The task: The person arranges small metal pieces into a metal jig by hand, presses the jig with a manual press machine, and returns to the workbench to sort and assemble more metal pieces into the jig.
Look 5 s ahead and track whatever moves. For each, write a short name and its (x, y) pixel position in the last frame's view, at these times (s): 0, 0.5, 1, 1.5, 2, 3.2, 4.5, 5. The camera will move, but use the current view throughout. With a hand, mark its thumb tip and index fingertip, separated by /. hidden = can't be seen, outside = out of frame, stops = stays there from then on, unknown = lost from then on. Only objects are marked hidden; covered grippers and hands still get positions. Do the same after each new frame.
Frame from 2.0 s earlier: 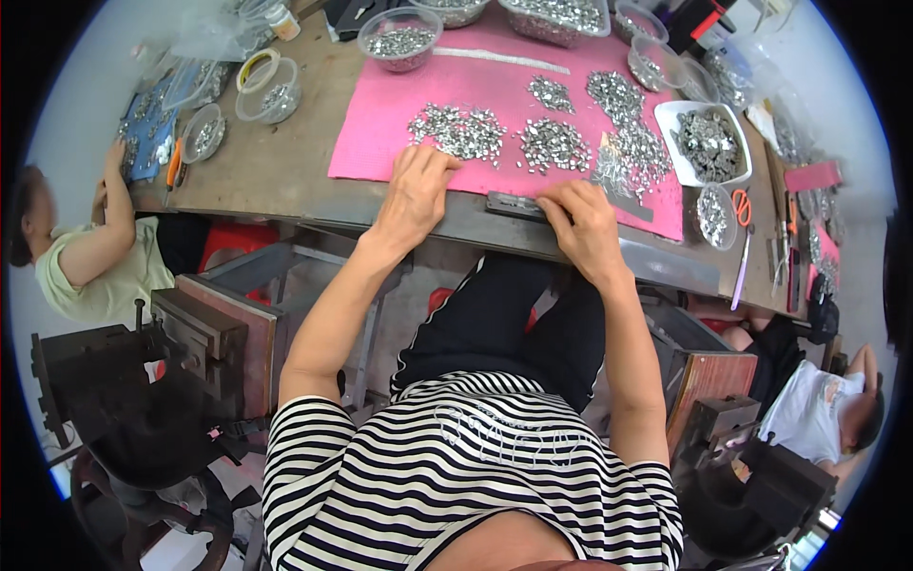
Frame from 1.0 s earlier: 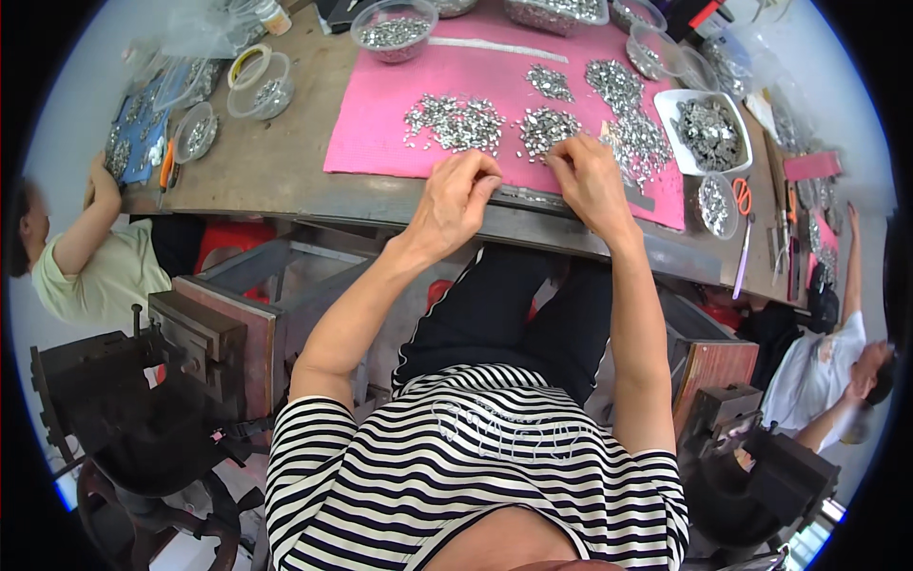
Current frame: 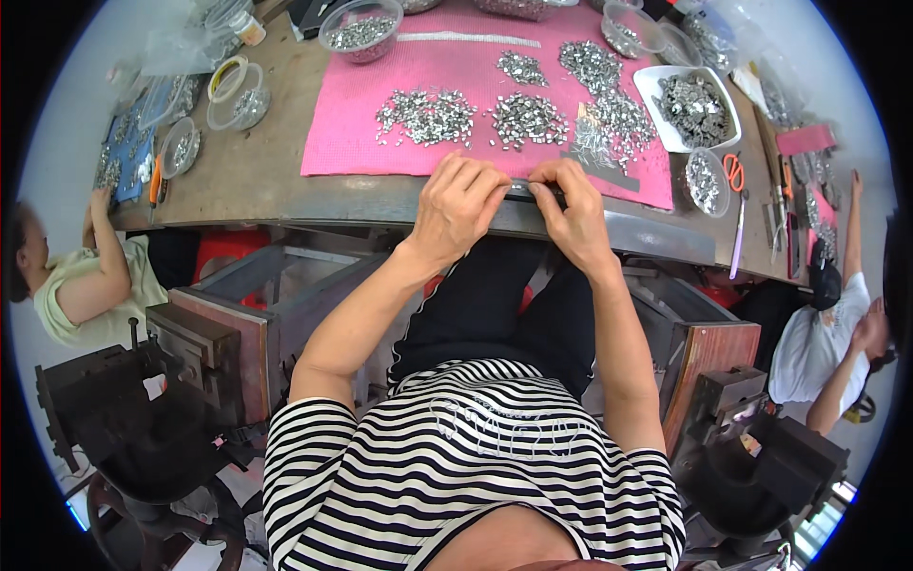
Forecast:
dark metal jig bar: (519, 190) (498, 189) (471, 175) stops
left hand: (500, 190)/(498, 182) (478, 174)/(464, 132) (461, 183)/(448, 135) (444, 176)/(422, 127) (449, 179)/(423, 127) (419, 164)/(423, 147) stops
right hand: (535, 185)/(539, 178) (534, 200)/(532, 189) (523, 161)/(519, 150) (472, 146)/(446, 121) (484, 151)/(465, 131) (457, 133)/(452, 122) (455, 117)/(458, 116) (451, 132)/(452, 123)

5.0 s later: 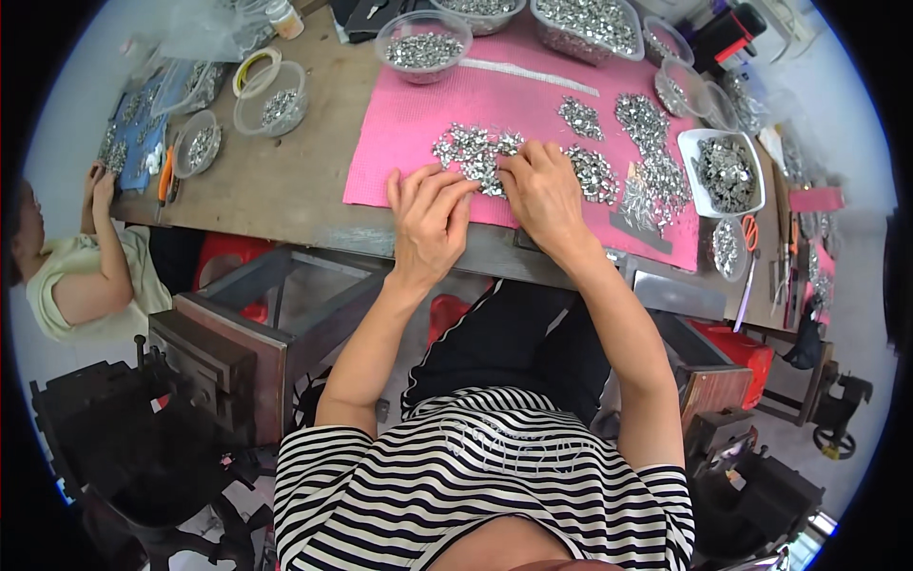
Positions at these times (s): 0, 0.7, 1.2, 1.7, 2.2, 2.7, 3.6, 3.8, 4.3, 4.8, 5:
right hand: (504, 172)/(505, 162) (500, 172)/(507, 168) (511, 164)/(513, 160) (496, 171)/(500, 167) (593, 203)/(597, 199) (604, 220)/(608, 217) (604, 228)/(611, 224) (604, 227)/(611, 224) (605, 225)/(611, 223) (609, 227)/(614, 223) (612, 230)/(615, 224)

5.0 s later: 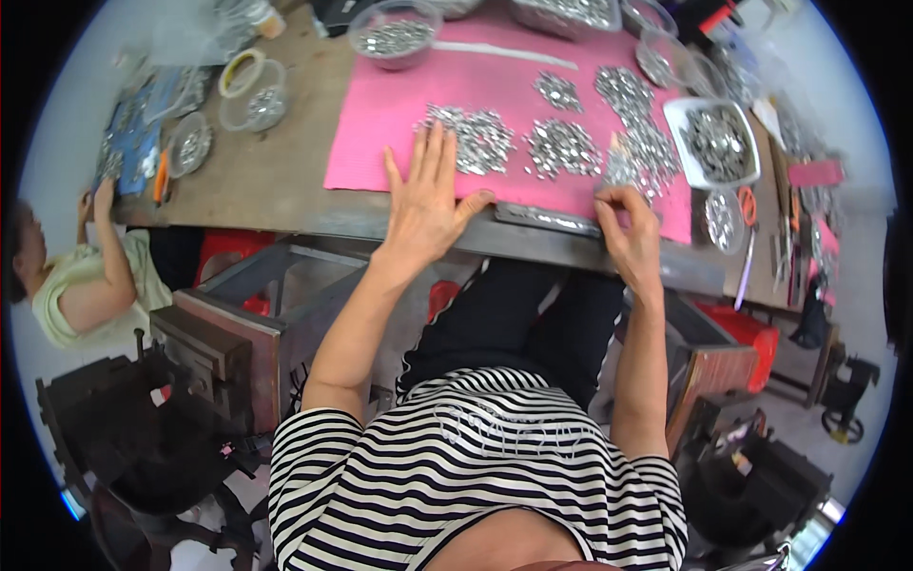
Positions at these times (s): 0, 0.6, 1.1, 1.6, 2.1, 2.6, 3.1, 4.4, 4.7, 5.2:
left hand: (491, 194)/(447, 135) (507, 216)/(517, 205) (508, 215)/(518, 204) (509, 216)/(519, 205) (507, 217)/(517, 206) (453, 176)/(415, 126) (488, 164)/(446, 106) outside outside outside
right hand: (599, 204)/(602, 199) (567, 219)/(573, 215) (568, 221)/(572, 216) (567, 223)/(570, 215) (566, 236)/(564, 221) (571, 192)/(565, 178) (593, 199)/(589, 186) (624, 221)/(620, 211) stops

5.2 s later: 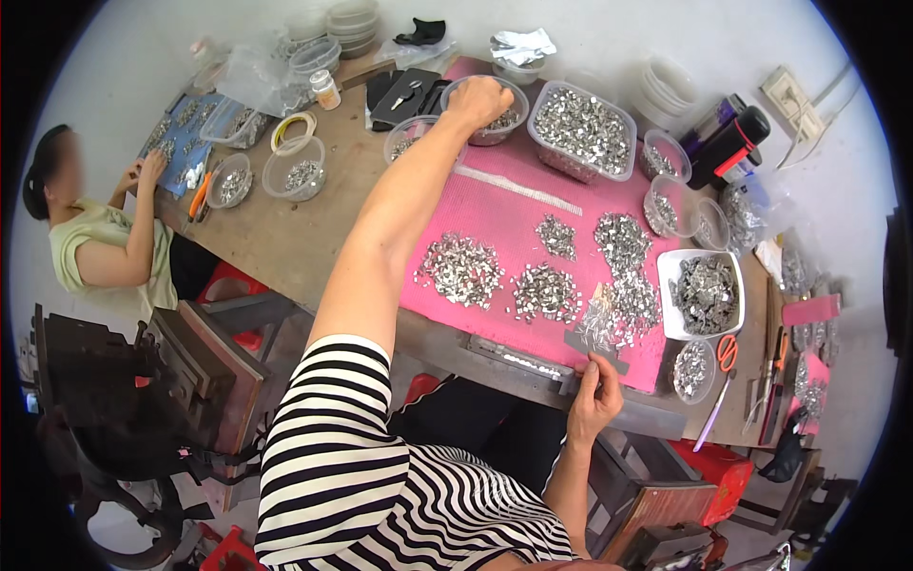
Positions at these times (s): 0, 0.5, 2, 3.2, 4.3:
handful of small silver metal pieces: (489, 106) (528, 134) (504, 201) (493, 195) (493, 195)
left hand: (509, 93)/(494, 99) (554, 125)/(539, 132) (516, 182)/(515, 176) (538, 238)/(541, 230) (540, 234)/(540, 228)

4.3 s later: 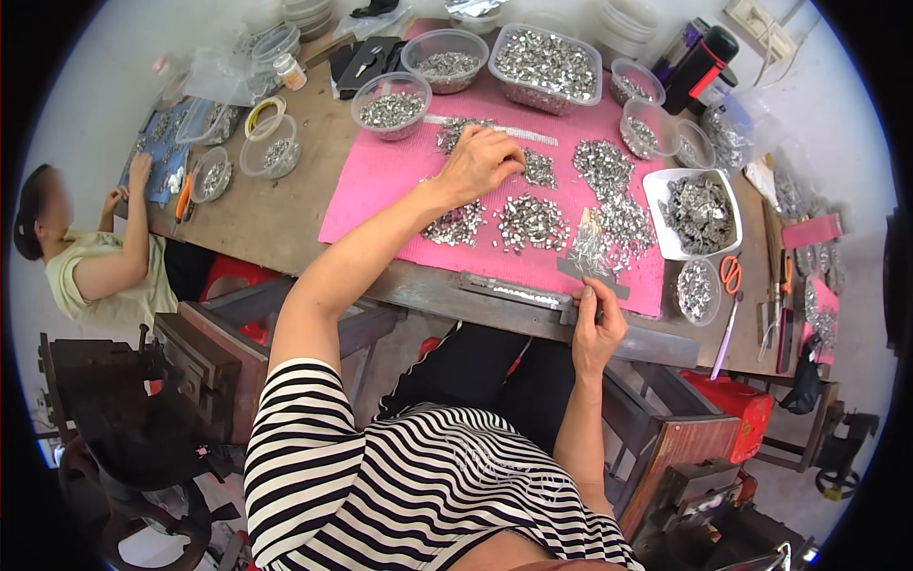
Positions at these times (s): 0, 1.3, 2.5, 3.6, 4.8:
dark metal jig bar: (518, 293) (518, 293) (508, 284) (538, 293) (693, 462)
left hand: (519, 170)/(518, 165) (439, 143)/(436, 140) (506, 251)/(504, 244) (526, 292)/(531, 284) (700, 427)/(721, 414)
right hand: (587, 288)/(585, 277) (585, 301)/(586, 298) (534, 289)/(537, 285) (578, 283)/(577, 275) (666, 502)/(686, 505)

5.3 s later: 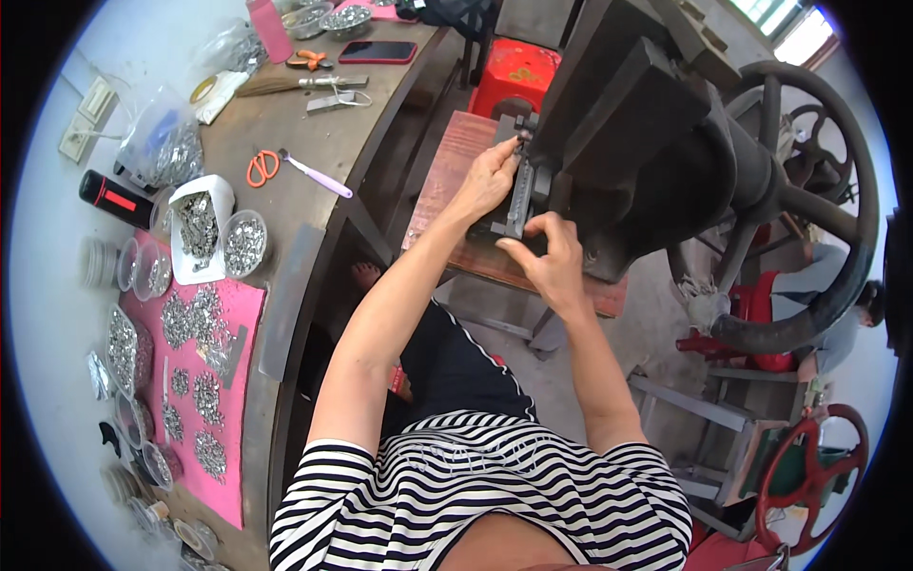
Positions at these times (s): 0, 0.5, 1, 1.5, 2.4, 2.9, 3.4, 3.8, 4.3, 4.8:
dark metal jig bar: (521, 194) (519, 194) (537, 182) (533, 187) (518, 179) (532, 192) (312, 312) (268, 390) (262, 382) (260, 396)
black press handwheel: (778, 200) (773, 197) (773, 201) (768, 190) (765, 199) (770, 194) (624, 455) stops
left hand: (517, 155)/(524, 135) (530, 255)/(506, 174) (545, 244)/(528, 163) (550, 236)/(532, 157) (482, 137)/(486, 109) (518, 199)/(517, 174) (304, 342)/(282, 335) (270, 417)/(253, 414) (262, 408)/(243, 404) (261, 480)/(262, 464)
right hand: (503, 245)/(530, 229) (759, 296)/(762, 303) (865, 191)/(854, 204) (808, 286)/(815, 288) (850, 212)/(866, 208) unknown

